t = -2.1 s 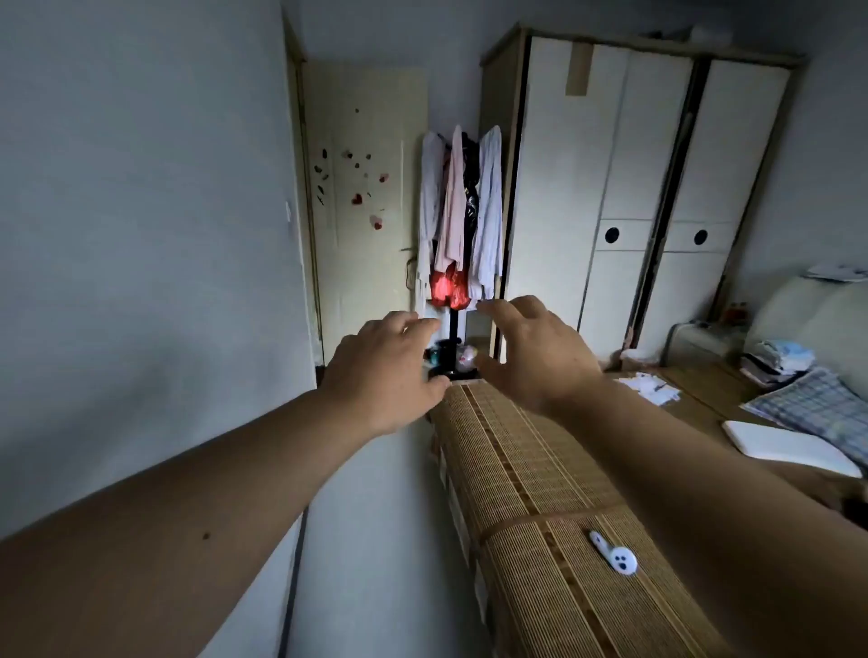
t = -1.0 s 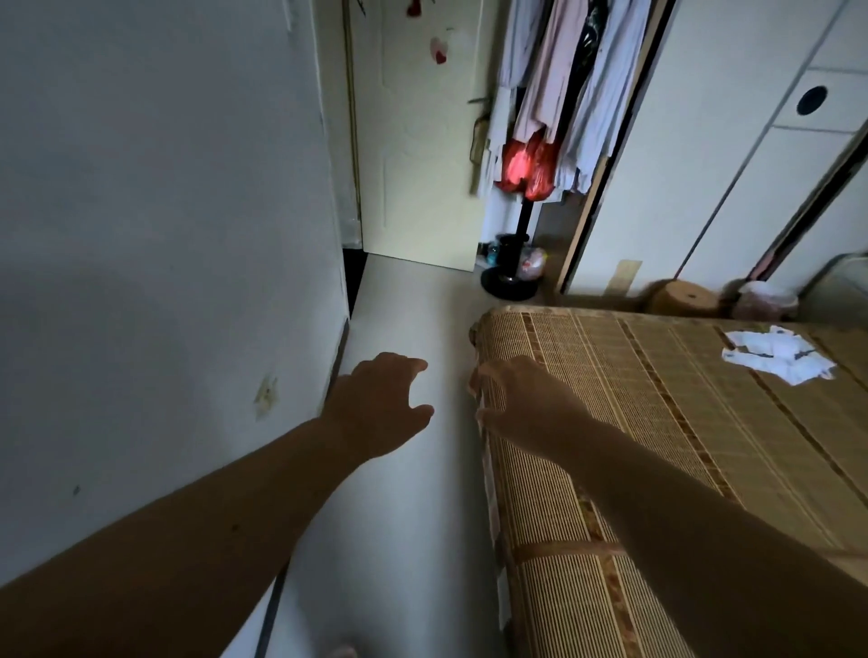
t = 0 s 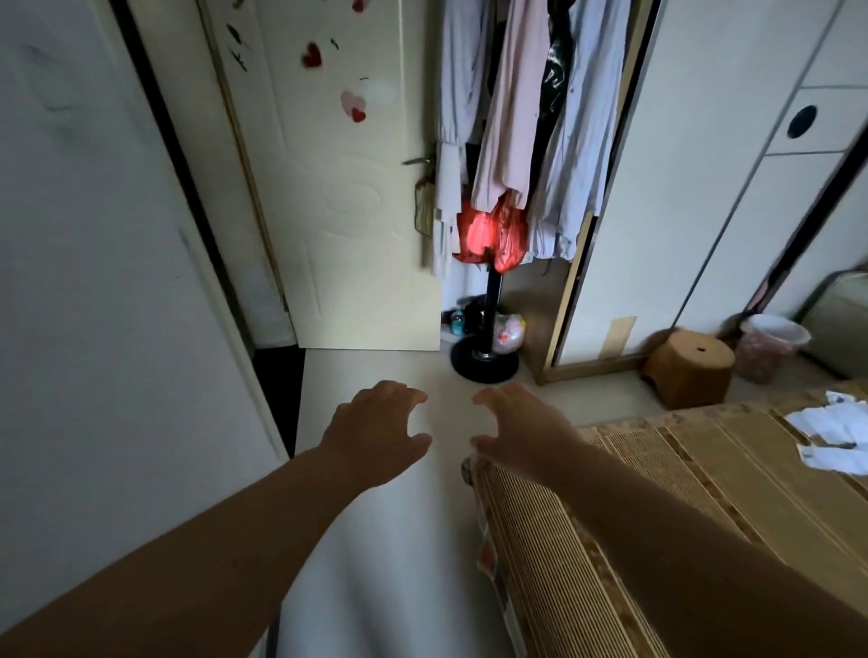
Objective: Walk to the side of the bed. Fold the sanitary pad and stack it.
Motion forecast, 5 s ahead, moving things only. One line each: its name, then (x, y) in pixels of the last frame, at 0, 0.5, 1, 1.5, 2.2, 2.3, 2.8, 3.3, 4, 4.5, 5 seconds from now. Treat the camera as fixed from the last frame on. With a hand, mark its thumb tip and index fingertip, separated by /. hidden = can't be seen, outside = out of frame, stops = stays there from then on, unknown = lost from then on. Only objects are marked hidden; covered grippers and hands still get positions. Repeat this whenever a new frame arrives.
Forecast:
left hand: (432, 432)/(424, 387) (427, 294)/(425, 274) (458, 248)/(465, 234) (575, 232)/(589, 223) (708, 248)/(733, 247) (725, 251)/(752, 250) outside outside outside outside (851, 376)/outside
right hand: (467, 436)/(471, 391) (460, 299)/(466, 280) (486, 260)/(495, 252) (589, 241)/(602, 236) (730, 250)/(742, 256) (752, 255)/(768, 259) outside outside outside outside (849, 381)/outside

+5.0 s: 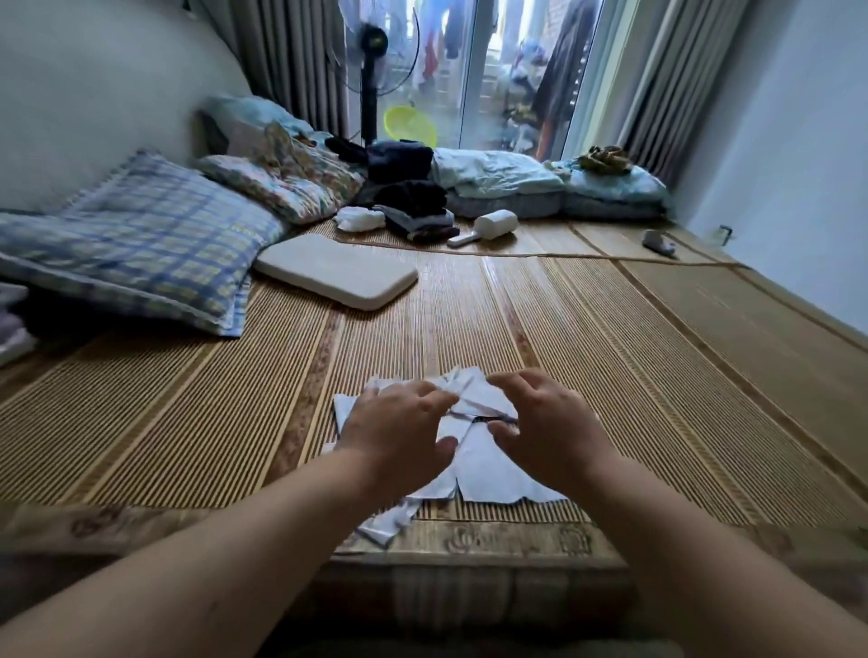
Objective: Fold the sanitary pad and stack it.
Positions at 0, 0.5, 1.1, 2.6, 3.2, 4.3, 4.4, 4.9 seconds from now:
white and pink pad: (465, 468) (465, 468) (455, 478) (444, 465) (449, 467) (450, 467) (450, 467) (451, 459)
left hand: (456, 435)/(457, 388) (420, 495)/(417, 447) (431, 460)/(420, 446) (373, 444)/(381, 424) (406, 443)/(392, 427) (402, 453)/(393, 455) (401, 452)/(392, 455) (419, 440)/(413, 443)
right hand: (487, 420)/(487, 371) (472, 487)/(470, 430) (471, 474)/(479, 450) (463, 425)/(457, 442) (474, 440)/(472, 427) (492, 464)/(503, 466) (493, 459)/(503, 462) (486, 439)/(492, 437)

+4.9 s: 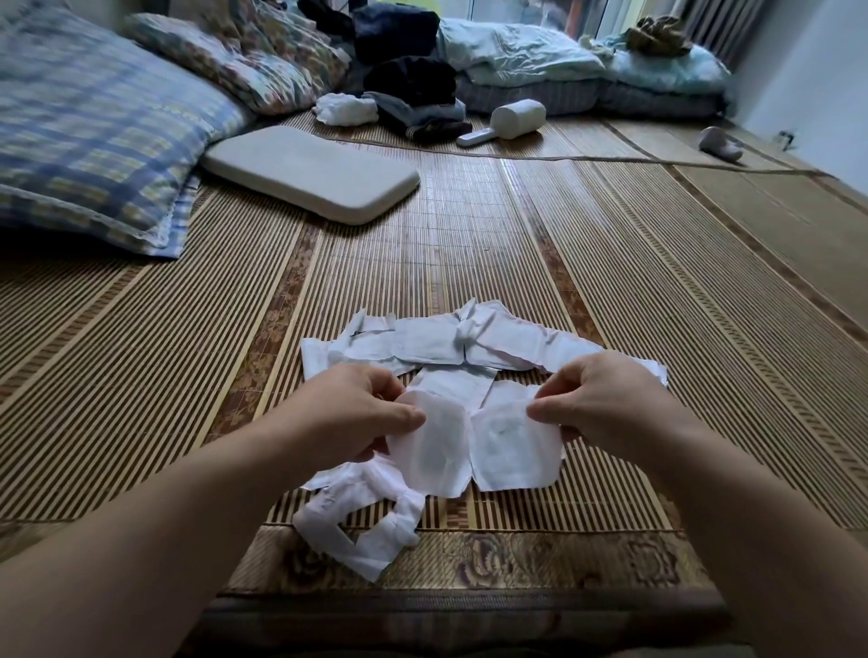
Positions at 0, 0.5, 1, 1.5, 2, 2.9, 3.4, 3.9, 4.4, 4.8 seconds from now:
white and pink pad: (471, 445) (448, 446) (347, 329) (213, 339) (198, 347) stops
white and pink pad: (452, 387) (452, 387) (452, 387) (452, 387) (427, 425) (452, 415) (486, 432) (465, 440) stops
left hand: (422, 414)/(412, 417) (454, 392)/(449, 409) (315, 324)/(309, 305) (223, 351)/(209, 338) (426, 436)/(413, 394) (413, 391)/(448, 380) (352, 434)/(362, 417) (341, 421)/(341, 417) (299, 441)/(326, 406) (299, 441)/(320, 407)
right hand: (522, 410)/(531, 408) (461, 367)/(440, 381) (487, 334)/(468, 351) (488, 345)/(478, 349) (445, 443)/(438, 398) (472, 441)/(483, 414) (583, 408)/(568, 386) (571, 403)/(604, 435) (580, 412)/(596, 424) (588, 432)/(598, 437)

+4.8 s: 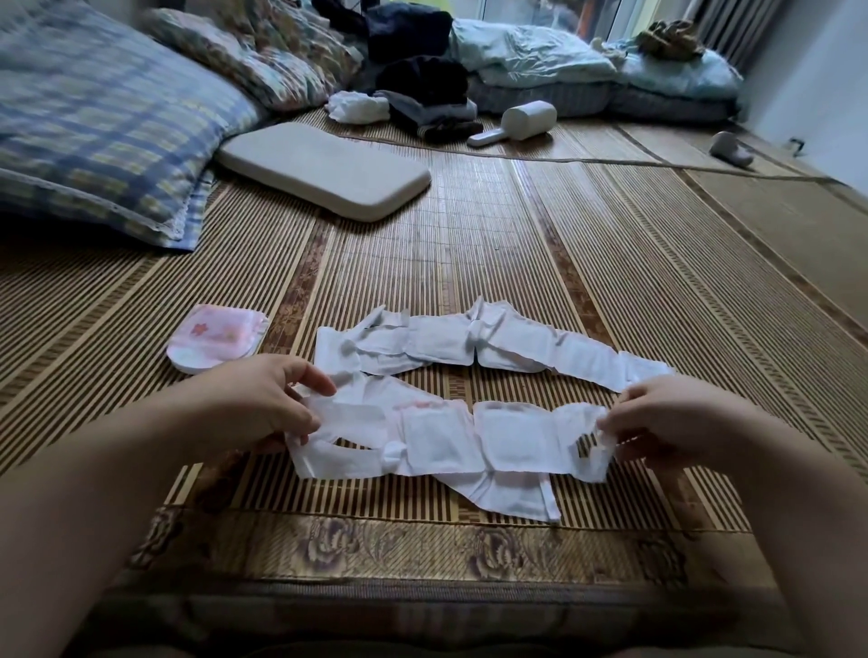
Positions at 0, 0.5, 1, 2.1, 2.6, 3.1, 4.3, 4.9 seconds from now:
white and pink pad: (477, 437) (475, 437) (470, 438) (475, 438) (461, 422) (448, 425) (210, 322) (217, 326)
left hand: (313, 432)/(334, 399) (351, 408)/(368, 377) (455, 387)/(457, 362) (403, 441)/(391, 413) (432, 394)/(431, 400) (462, 421)/(454, 390) (180, 350)/(170, 316) (386, 390)/(382, 352)
right hand: (598, 431)/(609, 437) (559, 394)/(564, 382) (511, 409)/(497, 406) (529, 449)/(544, 428) (480, 397)/(487, 397) (447, 420)/(422, 385) (494, 458)/(509, 384) (481, 456)/(497, 402)

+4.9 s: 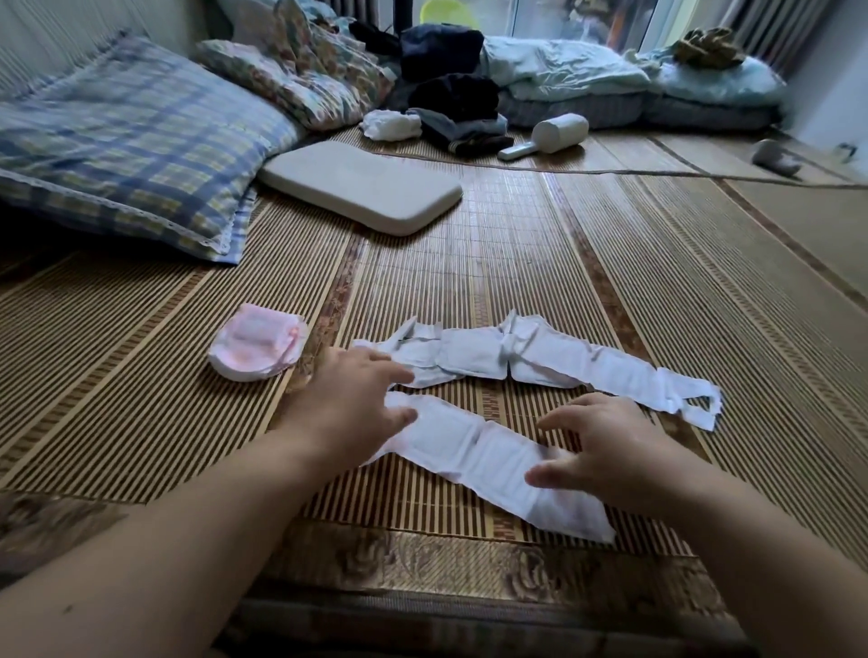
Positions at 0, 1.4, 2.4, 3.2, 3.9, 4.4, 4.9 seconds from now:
white and pink pad: (475, 453) (518, 455) (546, 458) (555, 439) (511, 448) (455, 378) (251, 325)
left hand: (420, 402)/(415, 364) (405, 396)/(399, 404) (483, 408)/(452, 414) (501, 409)/(491, 422) (494, 414)/(501, 423) (429, 348)/(443, 358) (231, 337)/(244, 325)
right hand: (515, 472)/(531, 417) (552, 405)/(551, 381) (594, 413)/(592, 395) (589, 389)/(593, 403) (491, 407)/(487, 416) (507, 491)/(507, 399) (506, 503)/(509, 416)

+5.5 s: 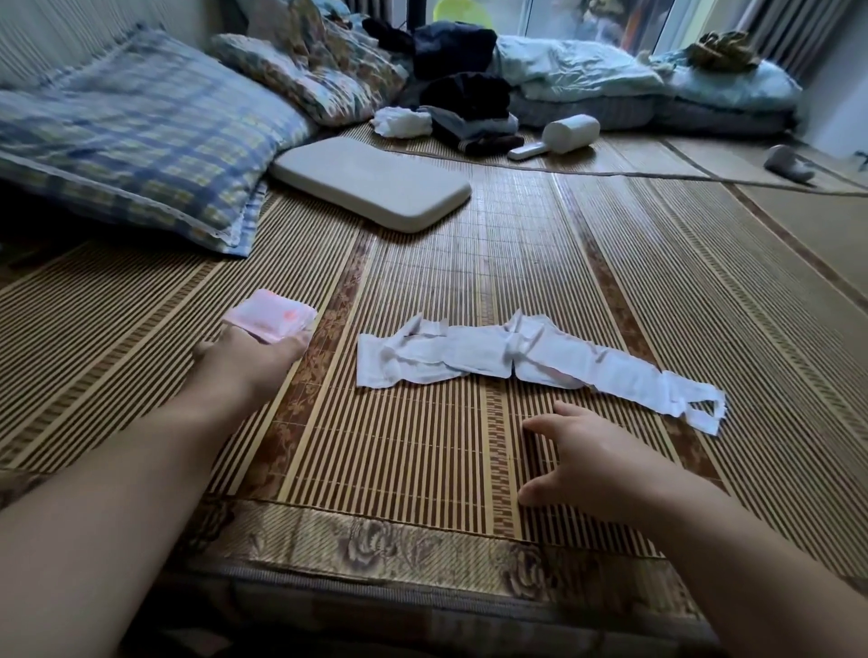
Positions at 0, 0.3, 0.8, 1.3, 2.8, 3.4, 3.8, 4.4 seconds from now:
white and pink pad: (594, 366) (594, 366) (592, 360) (546, 416) (534, 435) (512, 417) (506, 426) (501, 426)
white and pink pad: (477, 350) (477, 350) (477, 350) (471, 364) (544, 392) stops
left hand: (298, 328)/(251, 345) (344, 337)/(259, 286) (551, 419)/(541, 358) (521, 379)/(525, 398) (433, 305)/(473, 324) (369, 285)/(410, 292) (360, 362)/(380, 373) (414, 379)/(410, 375)
right hand: (508, 498)/(514, 411) (524, 421)/(546, 384) (597, 373)/(591, 382) (542, 432)/(533, 434) (593, 437)/(601, 440) (563, 459)/(553, 446) (617, 428)/(612, 413) (535, 383)/(534, 385)

